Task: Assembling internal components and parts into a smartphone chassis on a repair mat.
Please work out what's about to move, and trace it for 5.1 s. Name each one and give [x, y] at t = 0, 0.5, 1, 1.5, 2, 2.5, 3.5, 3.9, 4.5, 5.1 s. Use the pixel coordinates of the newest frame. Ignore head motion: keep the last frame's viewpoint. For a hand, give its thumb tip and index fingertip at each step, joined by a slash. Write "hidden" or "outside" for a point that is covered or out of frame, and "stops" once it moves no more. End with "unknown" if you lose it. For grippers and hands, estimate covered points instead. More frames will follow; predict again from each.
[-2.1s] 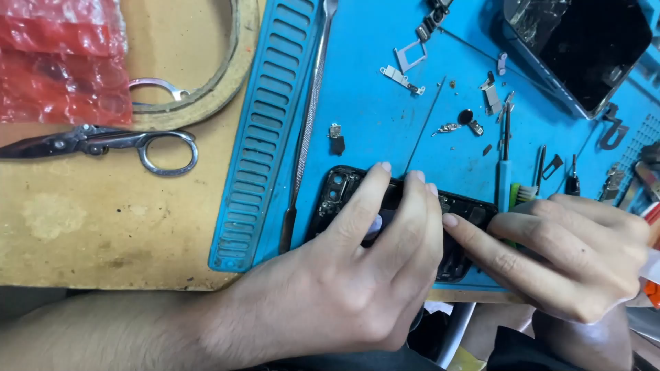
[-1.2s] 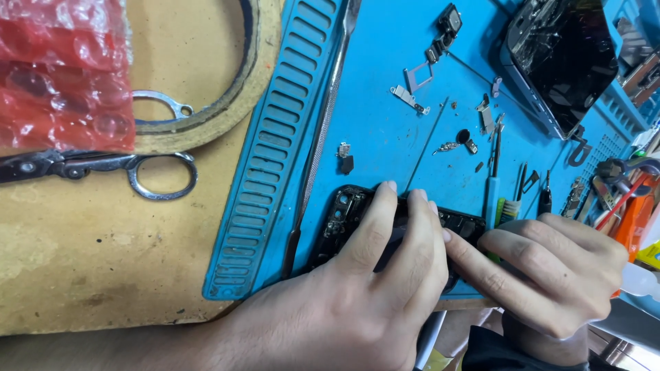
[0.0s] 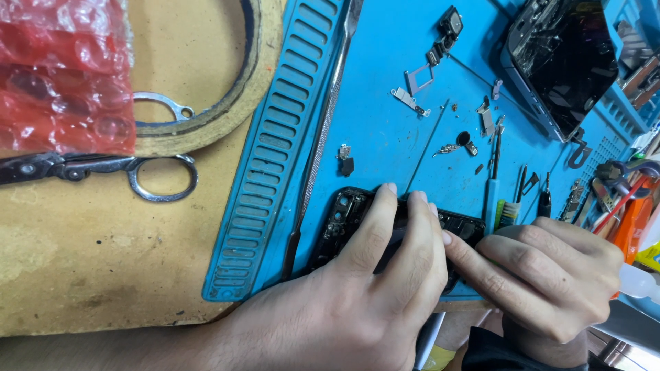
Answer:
open black smartphone chassis: [398, 242] [398, 242] [405, 245] [403, 240] [399, 240] [405, 241] [413, 246] stops
left hand: [435, 289]/[439, 225] [439, 289]/[443, 225] [444, 297]/[444, 225] [448, 294]/[444, 228] [445, 305]/[440, 222] [438, 290]/[446, 223] [462, 302]/[456, 230] [466, 306]/[461, 232] [465, 308]/[459, 235] [462, 301]/[458, 233]
right hand: [465, 253]/[442, 238] [464, 247]/[444, 241] [463, 252]/[446, 233] [462, 269]/[442, 233] [461, 242]/[439, 232] [471, 238]/[441, 228] [478, 231]/[453, 227] [477, 230]/[452, 229] [477, 231]/[455, 231] [470, 238]/[448, 232]

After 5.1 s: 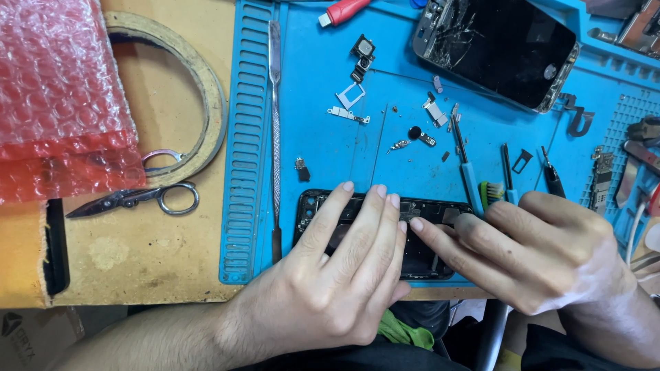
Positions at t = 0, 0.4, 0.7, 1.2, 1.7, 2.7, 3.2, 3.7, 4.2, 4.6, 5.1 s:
left hand: [422, 280]/[407, 219] [419, 281]/[407, 219] [414, 279]/[407, 219] [406, 276]/[403, 213] [413, 278]/[403, 212] [397, 275]/[398, 211] [401, 274]/[400, 212] [412, 277]/[402, 213] [419, 279]/[408, 223] [431, 291]/[411, 224] [434, 289]/[414, 225]
right hand: [445, 223]/[417, 220] [447, 226]/[419, 222] [452, 225]/[420, 220] [455, 223]/[419, 221] [455, 221]/[418, 220] [448, 228]/[418, 218] [450, 222]/[419, 221] [444, 226]/[417, 222] [452, 216]/[427, 208] [457, 215]/[433, 206] [453, 218]/[434, 205]

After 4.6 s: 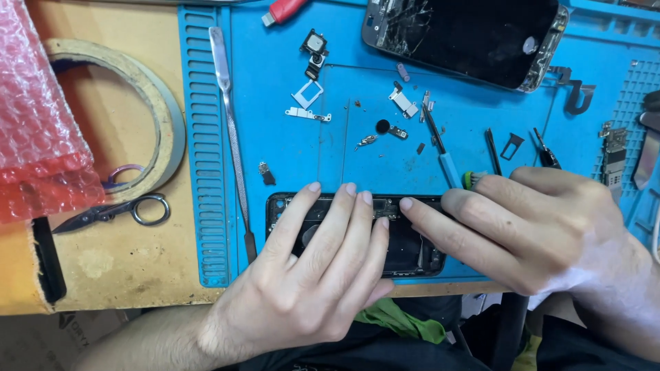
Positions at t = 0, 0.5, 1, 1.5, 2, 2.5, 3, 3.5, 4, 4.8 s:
left hand: [403, 291]/[382, 221] [406, 288]/[386, 222] [404, 292]/[383, 220] [396, 285]/[377, 218] [396, 282]/[377, 219] [395, 285]/[376, 220] [392, 282]/[376, 222] [390, 281]/[371, 218] [396, 286]/[366, 222] [396, 288]/[368, 225]
right hand: [437, 209]/[410, 200] [434, 212]/[412, 199] [436, 218]/[401, 217] [430, 233]/[398, 218] [435, 224]/[399, 220] [437, 218]/[402, 216] [437, 213]/[399, 219] [412, 227]/[422, 223] [392, 230]/[407, 230] [396, 227]/[413, 232]

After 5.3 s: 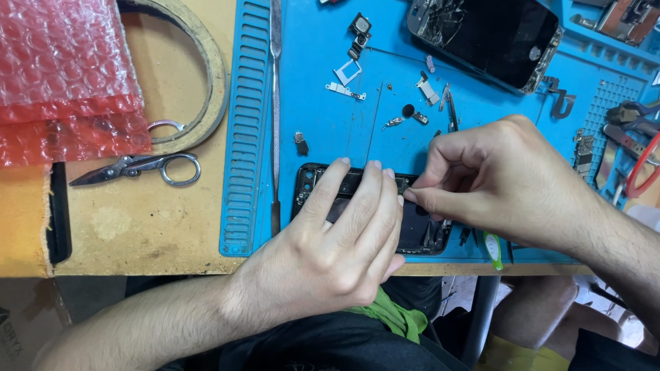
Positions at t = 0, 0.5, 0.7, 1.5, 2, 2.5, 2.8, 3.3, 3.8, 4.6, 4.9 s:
open black smartphone chassis: [373, 209] [373, 209] [375, 209] [375, 206] [380, 206] [386, 207] [376, 205] [370, 200] [359, 194] stops
left hand: [414, 250]/[393, 190] [414, 249]/[392, 189] [414, 250]/[394, 189] [412, 243]/[400, 186] [420, 254]/[403, 189] [426, 256]/[404, 197] [418, 247]/[400, 195] [389, 224]/[396, 178] [372, 221]/[383, 175] [362, 216]/[378, 169] [365, 221]/[378, 172]
right hand: [409, 203]/[424, 204] [409, 200]/[423, 202] [411, 197]/[425, 201] [426, 204]/[440, 211] [502, 203]/[519, 199] [443, 222]/[447, 205] [428, 206]/[431, 189] [427, 205]/[410, 188] [422, 208]/[403, 182] [408, 194]/[395, 184] [408, 188]/[394, 186]

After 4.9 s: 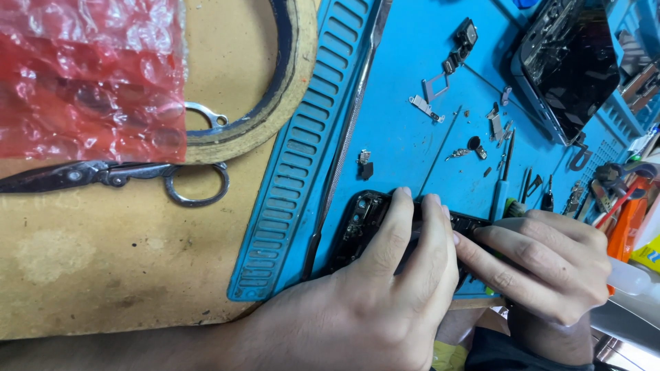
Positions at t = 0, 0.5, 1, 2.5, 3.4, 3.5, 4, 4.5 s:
left hand: [445, 293]/[450, 229] [443, 293]/[448, 229] [437, 293]/[448, 229] [445, 299]/[452, 227] [441, 293]/[450, 230] [455, 295]/[449, 234] [458, 301]/[450, 233] [462, 309]/[449, 230]
right hand: [473, 248]/[449, 239] [479, 248]/[449, 237] [479, 243]/[450, 238] [627, 258]/[639, 258] [474, 243]/[452, 236] [474, 243]/[450, 236] [478, 244]/[453, 235] [467, 246]/[452, 238]

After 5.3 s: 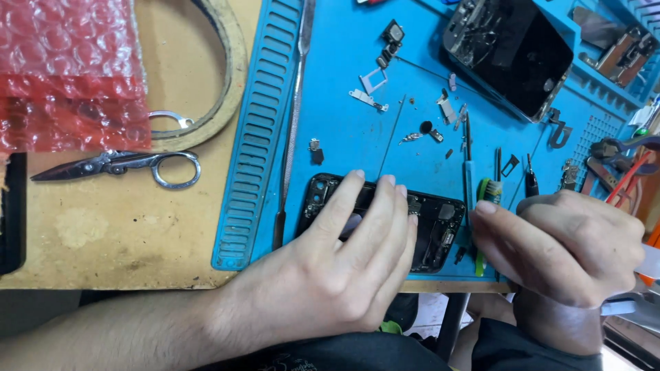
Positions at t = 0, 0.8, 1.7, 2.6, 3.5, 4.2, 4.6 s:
open black smartphone chassis: [379, 224] [400, 236] [407, 257] [401, 252] [404, 242] [421, 262] [422, 265]
left hand: [395, 251]/[410, 211] [431, 285]/[423, 224] [383, 301]/[399, 197] [370, 303]/[372, 215] [370, 315]/[359, 274] [376, 326]/[368, 291] [370, 258]/[353, 173]
right hand: [473, 212]/[481, 205] [521, 156]/[538, 153] [422, 298]/[436, 212] [423, 286]/[438, 196] [412, 301]/[405, 221] [425, 292]/[438, 220] [478, 219]/[511, 183]

